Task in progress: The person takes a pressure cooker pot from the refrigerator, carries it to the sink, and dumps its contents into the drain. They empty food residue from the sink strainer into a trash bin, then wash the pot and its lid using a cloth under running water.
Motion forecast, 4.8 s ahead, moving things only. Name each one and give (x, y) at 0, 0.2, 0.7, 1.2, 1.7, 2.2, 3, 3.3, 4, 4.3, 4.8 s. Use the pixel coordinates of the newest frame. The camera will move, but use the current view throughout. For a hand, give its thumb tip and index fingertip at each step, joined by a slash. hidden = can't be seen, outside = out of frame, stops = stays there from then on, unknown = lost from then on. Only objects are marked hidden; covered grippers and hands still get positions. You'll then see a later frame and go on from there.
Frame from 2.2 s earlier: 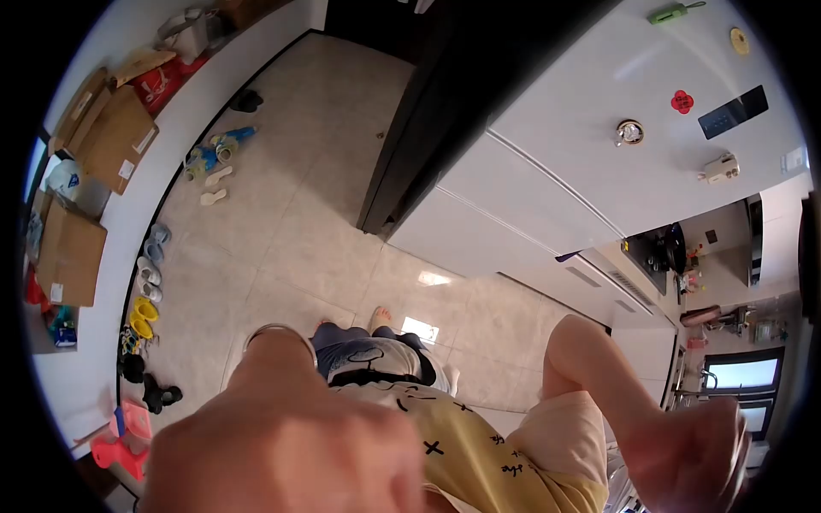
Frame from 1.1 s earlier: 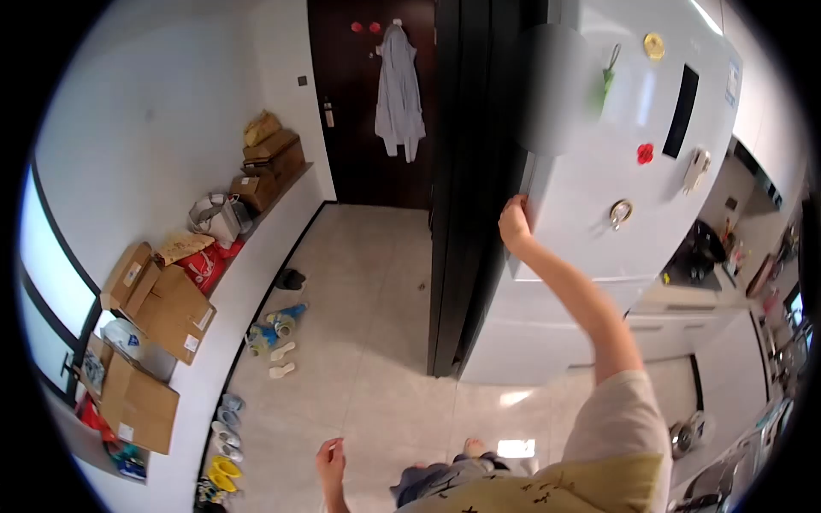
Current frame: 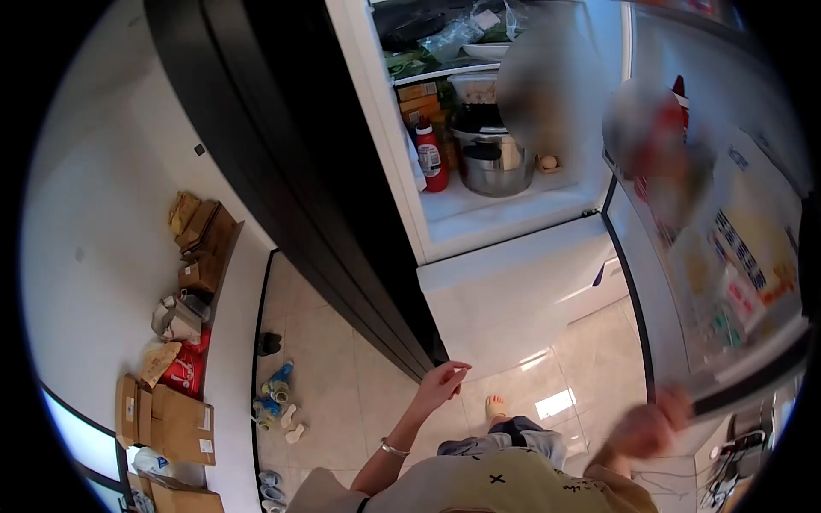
translucent lidded plastic food container: (477, 90) (477, 90) (483, 83) (488, 91) (501, 57) outside outside outside outside outside outside
left hand: (465, 371)/(470, 370) (485, 323)/(489, 321) (444, 304)/(450, 303) (444, 292)/(451, 292) (470, 275)/(478, 275) (451, 285)/(459, 286) (484, 52)/(468, 17) outside outside outside outside
right hand: (641, 419)/(653, 398) (543, 178)/(545, 166) (506, 72)/(510, 82) (531, 110)/(523, 112) (605, 104)/(572, 92) outside outside outside outside stops

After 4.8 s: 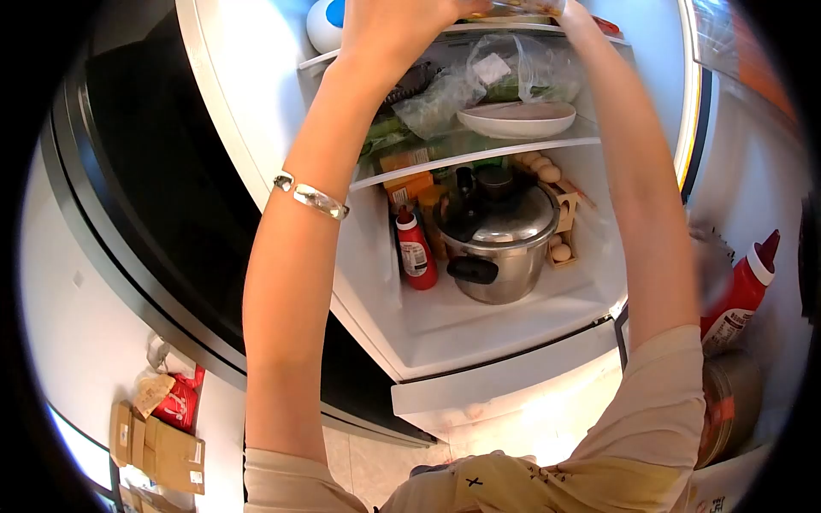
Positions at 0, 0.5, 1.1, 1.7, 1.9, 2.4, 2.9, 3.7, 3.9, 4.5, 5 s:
translucent lidded plastic food container: (513, 8) (512, 2) outside (499, 80) (510, 122) (533, 254) (497, 382) (514, 464) (526, 495) hidden hidden

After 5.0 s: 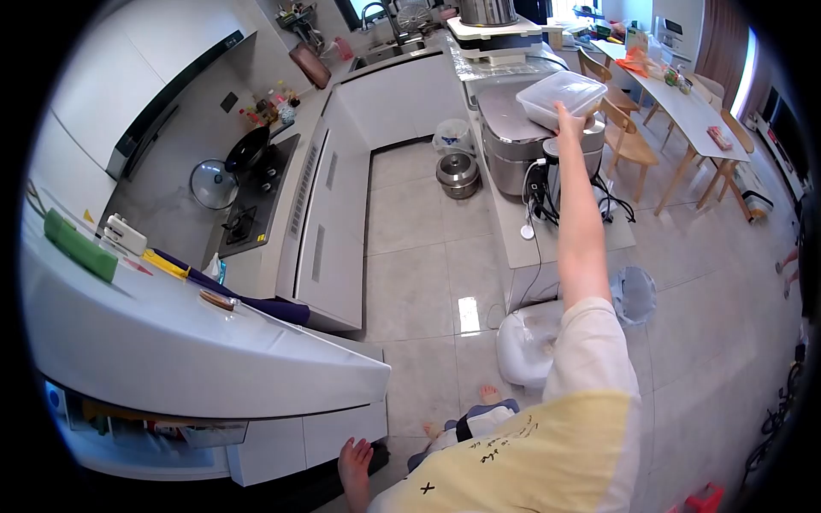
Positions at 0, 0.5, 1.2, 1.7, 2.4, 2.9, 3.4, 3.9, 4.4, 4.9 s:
white upper refrigerator door: (180, 340) (180, 340) (180, 340) (180, 340) (180, 340) (180, 340) (180, 340) (180, 340) (149, 418) (142, 423)
steel pressure cooker pot: (173, 379) (173, 379) (173, 379) (175, 383) (190, 404) (217, 424) (291, 478) (366, 490) outside outside
steel pressure cooker lid with black handle: (141, 374) (141, 374) (141, 374) (141, 378) (158, 398) (185, 424) (261, 486) (337, 502) outside outside
left hand: (347, 444)/(353, 440) (320, 427)/(326, 422) (163, 425)/(167, 418) (148, 413)/(152, 417) (151, 445)/(156, 452) (166, 496)/(164, 495) outside outside outside outside
right hand: (551, 101)/(583, 115) (540, 124)/(573, 108) (249, 489)/(243, 488) (140, 358)/(138, 354) (142, 364)/(142, 364) (184, 376)/(187, 379) (261, 426)/(272, 435) (332, 447)/(343, 450) (348, 510)/(359, 510) outside

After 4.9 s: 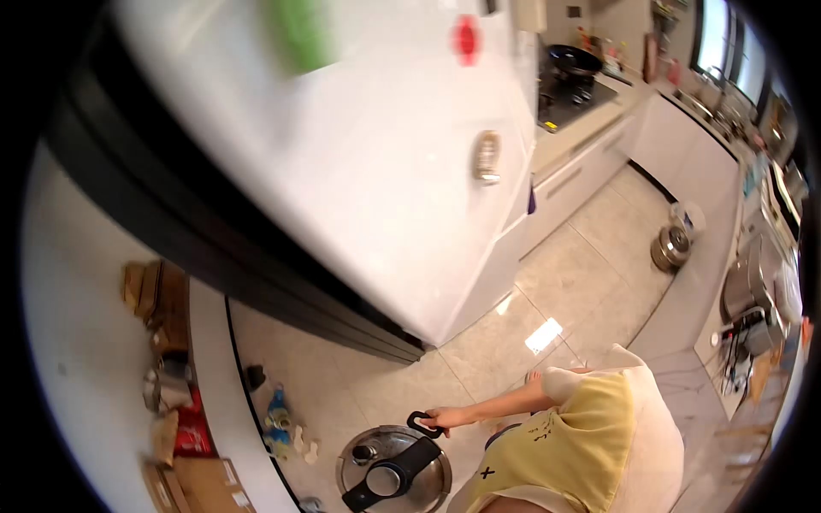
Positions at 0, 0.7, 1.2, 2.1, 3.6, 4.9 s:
steel pressure cooker pot: (395, 477) (575, 260) (663, 153) (682, 91) (677, 77) (676, 77)
steel pressure cooker lid with black handle: (391, 476) (586, 244) (667, 142) (683, 85) (678, 66) (676, 68)
left hand: (351, 492)/(355, 493) (510, 265)/(511, 272) (632, 132)/(631, 134) (664, 77)/(662, 77) stops
right hand: (417, 421)/(429, 427) (615, 235)/(612, 250) (695, 165)/(693, 172) (701, 100)/(700, 103) (680, 69)/(679, 65) (678, 65)/(675, 60)

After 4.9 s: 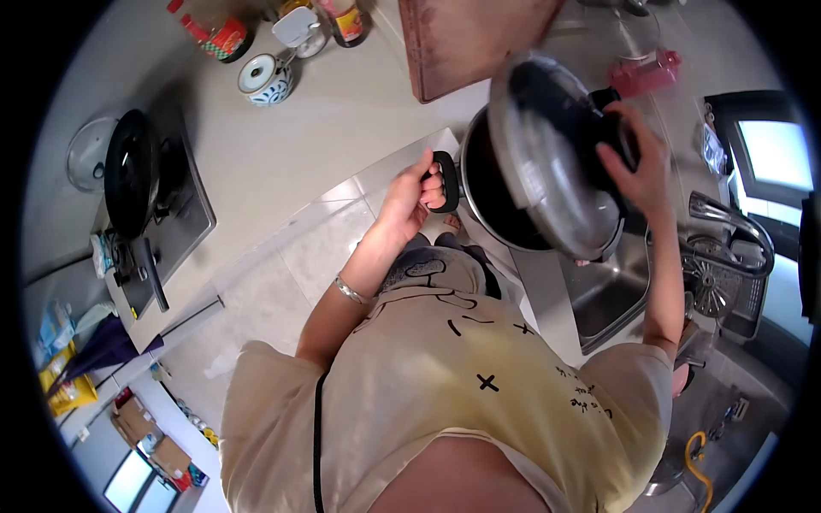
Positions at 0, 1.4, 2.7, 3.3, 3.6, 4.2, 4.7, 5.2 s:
steel pressure cooker pot: (520, 186) (536, 174) (518, 168) (522, 171) (524, 172) (545, 176) (601, 192) (617, 227)
steel pressure cooker lid with black handle: (559, 154) (643, 216) (607, 337) stops
left hand: (428, 150)/(433, 171) (430, 147)/(435, 171) (436, 144)/(435, 170) (439, 145)/(435, 172) (437, 144)/(434, 171) (438, 149)/(444, 172) (563, 124)/(545, 139) (586, 180)/(576, 186)
right hand: (602, 146)/(613, 109) (662, 213)/(655, 206) (618, 337)/(624, 353) (622, 332)/(622, 353) (619, 337)/(617, 364) (630, 180)/(618, 179) (654, 219)/(643, 218) (660, 239)/(658, 238)

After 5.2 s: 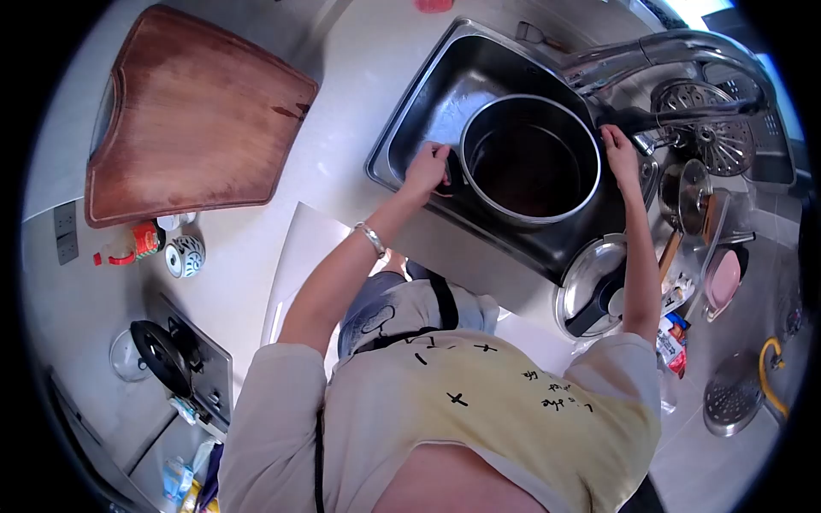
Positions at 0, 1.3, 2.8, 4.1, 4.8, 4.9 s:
steel pressure cooker pot: (530, 160) (529, 181) (530, 187) (531, 180) (534, 185) (535, 186)
left hand: (446, 145)/(446, 155) (463, 180)/(465, 190) (464, 180)/(460, 188) (454, 181)/(449, 185) stops
right hand: (603, 130)/(603, 128) (563, 125)/(566, 126) (551, 123)/(556, 128) (547, 115)/(556, 117) (559, 118)/(568, 123) (560, 119)/(568, 124)

